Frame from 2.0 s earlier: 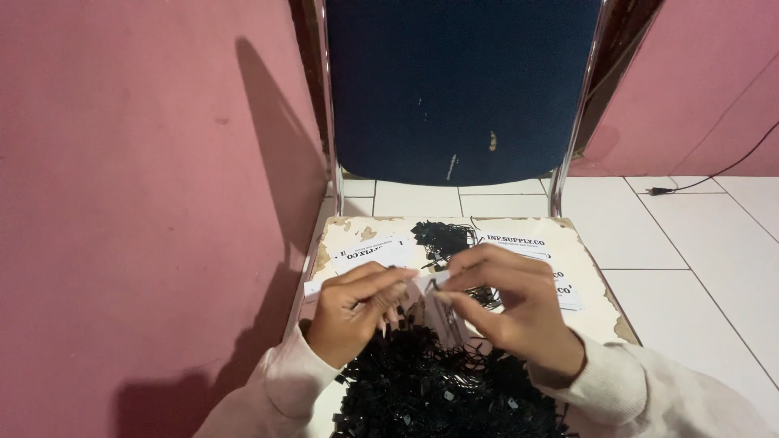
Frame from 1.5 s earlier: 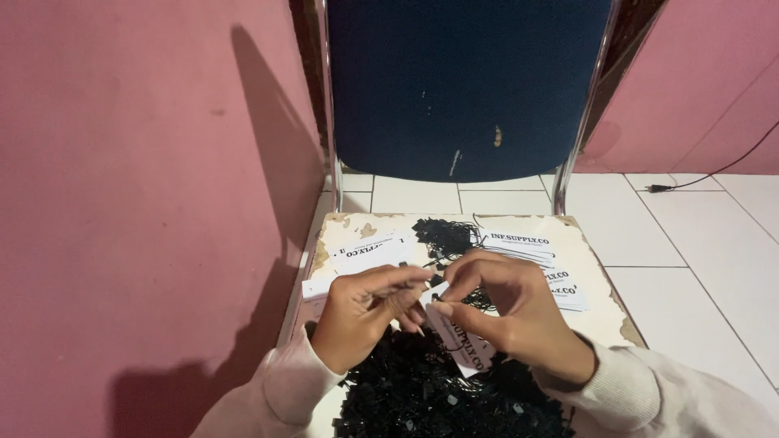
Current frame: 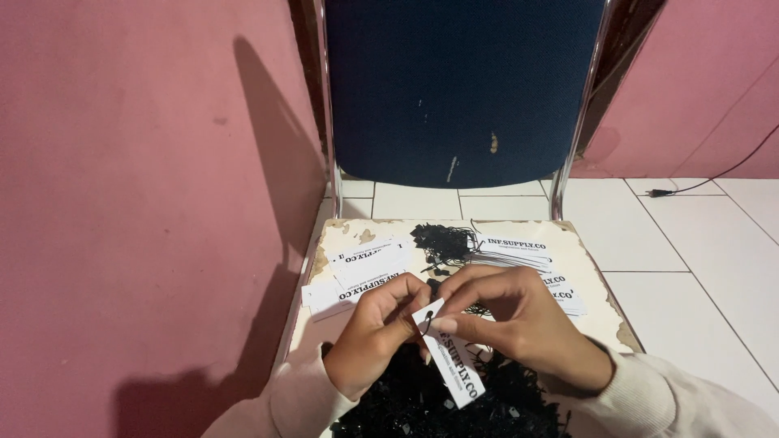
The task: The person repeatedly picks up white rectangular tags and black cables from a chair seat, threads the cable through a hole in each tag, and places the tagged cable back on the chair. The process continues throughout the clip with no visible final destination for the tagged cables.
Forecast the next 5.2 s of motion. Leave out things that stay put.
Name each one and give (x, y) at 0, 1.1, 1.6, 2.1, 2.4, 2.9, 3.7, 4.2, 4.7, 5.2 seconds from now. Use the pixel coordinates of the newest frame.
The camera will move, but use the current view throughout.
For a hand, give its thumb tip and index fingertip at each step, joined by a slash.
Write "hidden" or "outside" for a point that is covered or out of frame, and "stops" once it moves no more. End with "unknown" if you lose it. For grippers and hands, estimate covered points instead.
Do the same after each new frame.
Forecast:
white printed paper tag: (448, 353) (462, 366) (457, 367) (456, 367) (446, 363) (501, 299) (524, 293) (524, 290) (521, 290) hidden
black string fastener: (430, 316) (435, 302) (434, 286) (436, 286) (416, 303) (426, 268) (460, 278) (456, 281) hidden hidden
white printed paper tag: hidden hidden hidden hidden hidden hidden hidden (368, 274) (364, 262) (431, 309)
left hand: (443, 317)/(420, 317) (417, 285)/(419, 276) (426, 292)/(437, 271) (428, 292)/(438, 280) (415, 298)/(428, 288) (398, 258)/(399, 240) (413, 291)/(435, 265) (370, 279)/(358, 248) (361, 277)/(355, 254) (412, 290)/(402, 304)
right hand: (433, 325)/(436, 323) (441, 296)/(441, 283) (449, 285)/(453, 273) (448, 286)/(451, 270) (417, 354)/(403, 283) (487, 313)/(463, 259) (516, 328)/(493, 276) (514, 312)/(490, 276) (511, 318)/(483, 277) (474, 331)/(459, 255)

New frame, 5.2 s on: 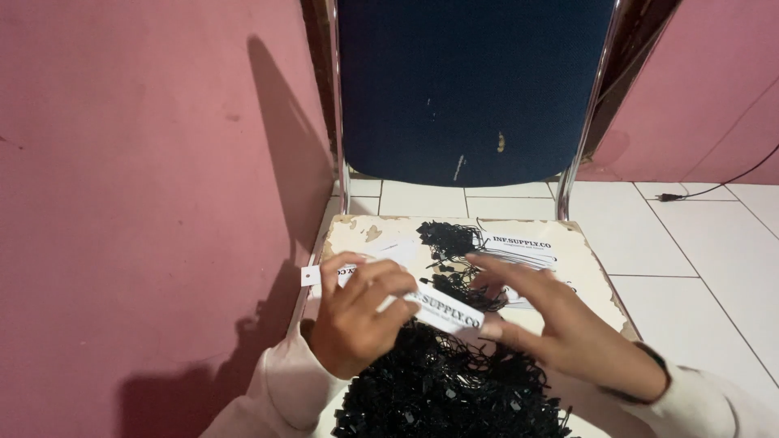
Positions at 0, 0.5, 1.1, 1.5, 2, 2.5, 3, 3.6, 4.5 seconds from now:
white printed paper tag: (441, 309) (451, 295) (420, 254) (423, 254) (394, 303) (458, 396) (393, 253) (446, 298) (447, 344)
black string fastener: hidden hidden hidden hidden (444, 352) (439, 338) (385, 301) (417, 314) (444, 340)
left hand: (423, 290)/(412, 303) (413, 290)/(412, 272) (384, 266)/(379, 273) (388, 263)/(381, 272) (355, 264)/(371, 270) (431, 357)/(443, 361) (347, 257)/(356, 256) (412, 308)/(423, 288) (427, 342)/(449, 329)
right hand: (483, 332)/(470, 256) (480, 306)/(467, 286) (447, 384)/(442, 386) (430, 387)/(428, 378) (453, 354)/(444, 357) (446, 343)/(436, 324) (459, 374)/(447, 369) (459, 356)/(458, 366) (449, 354)/(456, 374)

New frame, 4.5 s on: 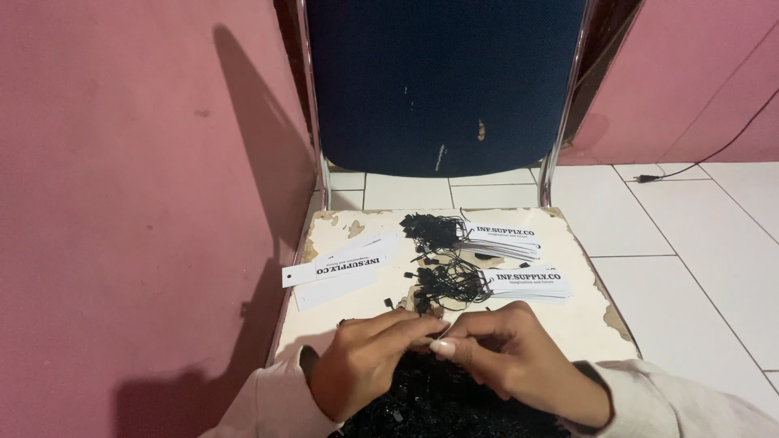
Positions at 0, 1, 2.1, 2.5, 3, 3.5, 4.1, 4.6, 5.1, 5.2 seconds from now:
white printed paper tag: (436, 335) (452, 339) (521, 274) (519, 277) (517, 275) (512, 274) (512, 274) (513, 276) (523, 280) (523, 280)
black string fastener: (432, 331) (406, 314) (459, 273) (456, 276) hidden hidden hidden hidden hidden hidden
white printed paper tag: (348, 264) (348, 264) (348, 264) (348, 264) (348, 264) (336, 256) (336, 244) (338, 240) (304, 233) (289, 238)
left hand: (416, 335)/(437, 319) (367, 287)/(376, 283) (428, 281)/(428, 281) (415, 277)/(418, 268) (362, 259)/(346, 249) (357, 252)/(351, 230) (348, 242)/(355, 234) (360, 238)/(356, 232) (345, 224)/(343, 220) (332, 221)/(333, 215)
right hand: (438, 345)/(446, 365) (444, 336)/(431, 321) (518, 291)/(489, 262) (504, 302)/(486, 267) (510, 280)/(497, 253) (499, 277)/(489, 258) (501, 278)/(485, 263) (498, 280)/(486, 269) (484, 299)/(472, 282) (476, 314)/(459, 302)

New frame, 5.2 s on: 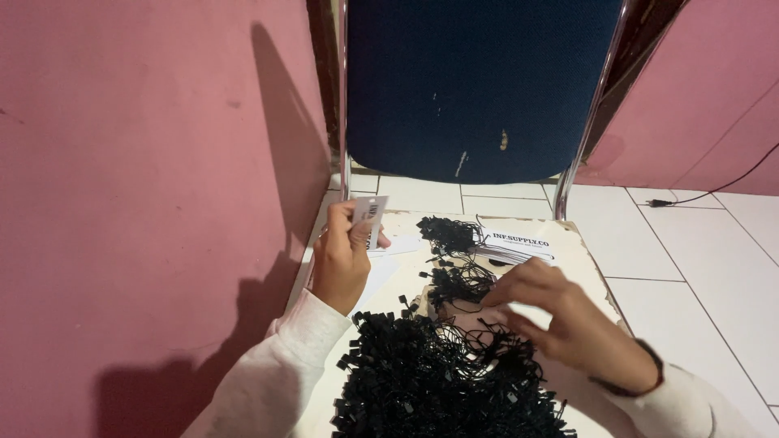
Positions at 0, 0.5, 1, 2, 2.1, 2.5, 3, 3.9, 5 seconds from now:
white printed paper tag: (369, 223) (372, 217) (378, 224) (469, 330) (435, 285) (392, 252) (440, 303) (479, 333) (479, 355)
black string fastener: hidden hidden (460, 356) (450, 377) (435, 333) (434, 302) (478, 329) (475, 321) (506, 363)
left hand: (365, 218)/(365, 212) (369, 219)/(370, 206) (368, 228)/(378, 235) (449, 333)/(455, 324) (422, 290)/(412, 304) (396, 253)/(376, 265) (437, 315)/(432, 311) (477, 351)/(465, 361) (471, 370)/(471, 350)
right hand: (499, 319)/(483, 307) (450, 380)/(461, 368) (461, 367)/(465, 372) (459, 395)/(447, 398) (470, 382)/(472, 390) (518, 374)/(535, 385) (515, 336)/(509, 336) (498, 330)/(494, 322) (537, 385)/(510, 385)

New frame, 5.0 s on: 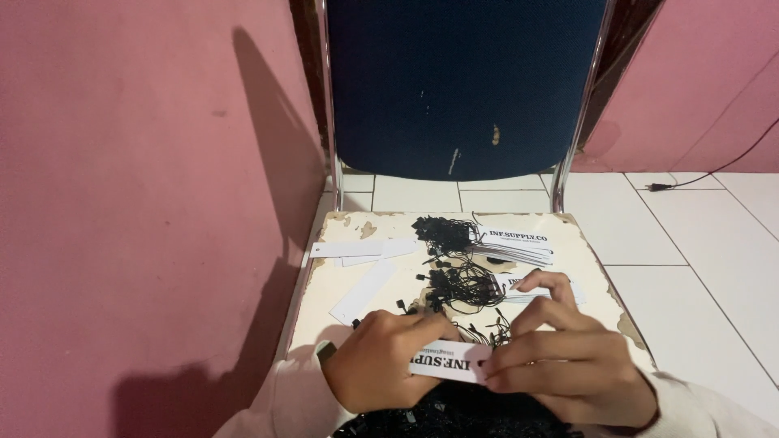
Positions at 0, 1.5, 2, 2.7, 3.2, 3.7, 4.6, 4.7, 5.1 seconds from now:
white printed paper tag: (443, 361) (416, 340) (414, 350) (435, 336) (424, 318) (451, 324) (439, 300) (441, 302) (417, 284)
black string fastener: (483, 364) (430, 341) (441, 346) (503, 297) (456, 315) (478, 324) (473, 307) (468, 309) (458, 279)
left hand: (456, 370)/(455, 349) (444, 352)/(436, 364) (445, 345)/(432, 394) (444, 340)/(448, 363) (437, 328)/(460, 336) (449, 330)/(501, 297) (444, 303)/(442, 334) (447, 308)/(432, 340) (436, 288)/(431, 320)
right hand: (514, 385)/(489, 386) (462, 382)/(449, 367) (473, 379)/(457, 373) (554, 253)/(548, 256) (477, 299)/(456, 276) (458, 341)/(437, 332) (458, 329)/(440, 337) (465, 323)/(451, 331) (488, 292)/(465, 294)

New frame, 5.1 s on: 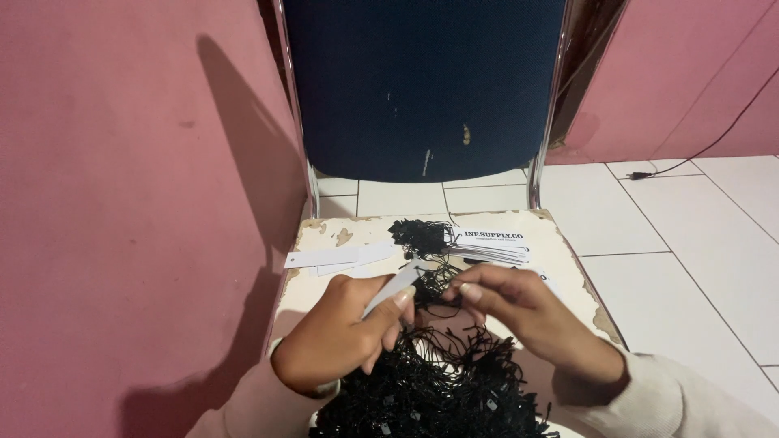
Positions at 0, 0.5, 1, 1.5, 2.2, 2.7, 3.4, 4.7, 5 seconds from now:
white printed paper tag: (392, 288) (402, 297) (425, 299) (451, 301) (500, 292) (479, 295) (501, 293) stops
black string fastener: (436, 280) (477, 261) (454, 276) (397, 232) (459, 274) (461, 295) (454, 296) hidden hidden
white printed paper tag: (327, 257) (327, 257) (327, 257) (327, 257) (327, 257) (327, 257) (331, 259) (372, 277) (406, 264)
left hand: (409, 292)/(406, 325) (409, 297)/(410, 309) (480, 302)/(494, 317) (394, 231)/(419, 225) (439, 285)/(445, 275) (436, 300)/(440, 301) (343, 267)/(338, 255) (360, 254)/(386, 237) (392, 286)/(400, 243)
right hand: (464, 292)/(442, 295) (524, 244)/(520, 231) (466, 281)/(442, 268) (462, 293)/(439, 263) (528, 271)/(524, 272) (518, 276)/(504, 271) (522, 260)/(517, 259) (433, 294)/(426, 274) (411, 287)/(398, 284)

